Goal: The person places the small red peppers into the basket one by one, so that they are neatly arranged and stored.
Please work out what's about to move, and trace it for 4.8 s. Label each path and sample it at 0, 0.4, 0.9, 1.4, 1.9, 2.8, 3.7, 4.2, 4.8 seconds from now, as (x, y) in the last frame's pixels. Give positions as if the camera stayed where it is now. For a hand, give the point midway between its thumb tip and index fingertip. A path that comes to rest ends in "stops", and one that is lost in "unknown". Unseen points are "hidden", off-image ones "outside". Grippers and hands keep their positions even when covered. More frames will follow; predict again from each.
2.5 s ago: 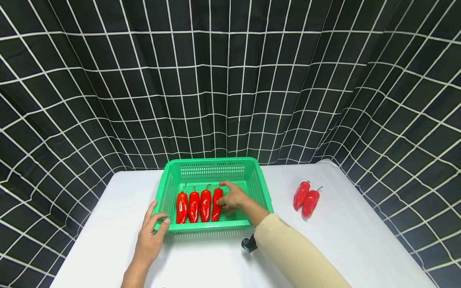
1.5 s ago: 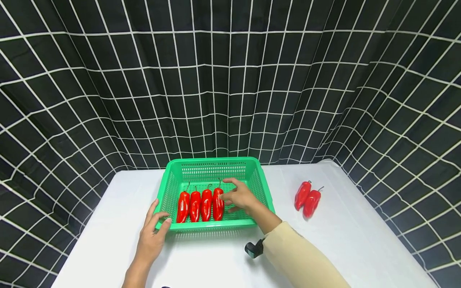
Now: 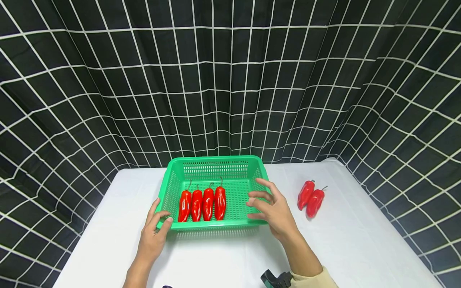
right hand: (258, 189) (270, 190) (286, 190) (301, 189) (316, 187) (342, 178) (337, 191) (329, 195) (323, 197)

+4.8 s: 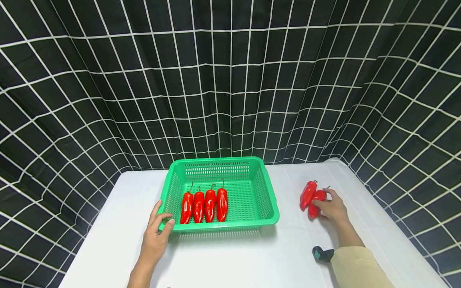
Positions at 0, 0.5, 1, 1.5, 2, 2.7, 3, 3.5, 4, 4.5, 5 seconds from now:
small red pepper: (316, 204) (318, 204) (323, 205) (327, 206) (331, 208) (337, 215) (339, 218) (339, 225) (332, 227) (313, 223) (292, 213)
right hand: (325, 197) (325, 197) (332, 198) (337, 197) (340, 196) (346, 201) (348, 203) (349, 207) (341, 204) (320, 196) (301, 190)

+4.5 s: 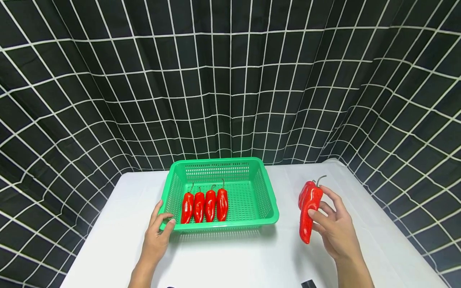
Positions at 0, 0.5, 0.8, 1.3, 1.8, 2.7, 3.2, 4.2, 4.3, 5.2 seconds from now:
small red pepper: (310, 214) (291, 205) (280, 202) (266, 197) (258, 194) (243, 195) (239, 199) (233, 206) stops
right hand: (319, 195) (300, 189) (289, 186) (274, 182) (264, 180) (248, 182) (242, 187) (238, 196) (238, 196) (239, 189)

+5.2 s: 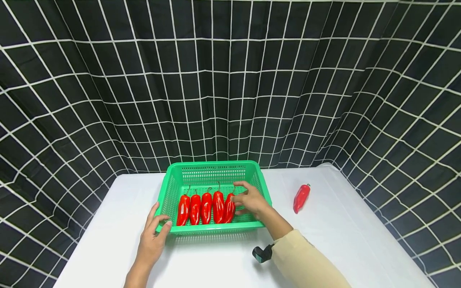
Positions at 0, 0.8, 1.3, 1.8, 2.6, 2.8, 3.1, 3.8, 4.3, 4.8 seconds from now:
right hand: (236, 191) (246, 189) (254, 189) (270, 186) (298, 183) (303, 182) (309, 180) (319, 178) (319, 181) (317, 185)

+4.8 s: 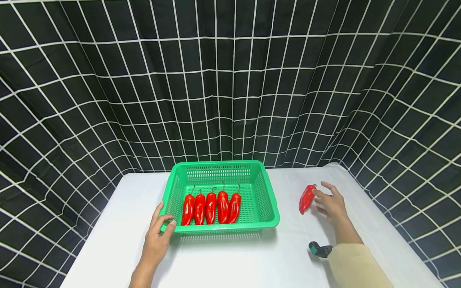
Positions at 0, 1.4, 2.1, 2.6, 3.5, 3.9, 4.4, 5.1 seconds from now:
small red pepper: (307, 198) (307, 199) (310, 201) (314, 203) (313, 203) (312, 202) (304, 202) (287, 200)
right hand: (324, 186) (317, 189) (321, 192) (325, 193) (324, 189) (321, 187) (314, 186) (298, 184)

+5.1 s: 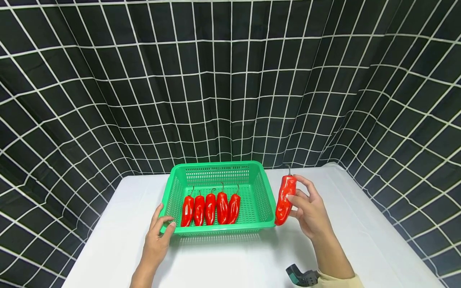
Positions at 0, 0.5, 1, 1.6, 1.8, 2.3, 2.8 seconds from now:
small red pepper: (285, 199) (269, 196) (260, 197) (255, 199) (251, 200) (248, 201) (245, 208)
right hand: (296, 184) (278, 181) (268, 183) (261, 185) (256, 187) stops

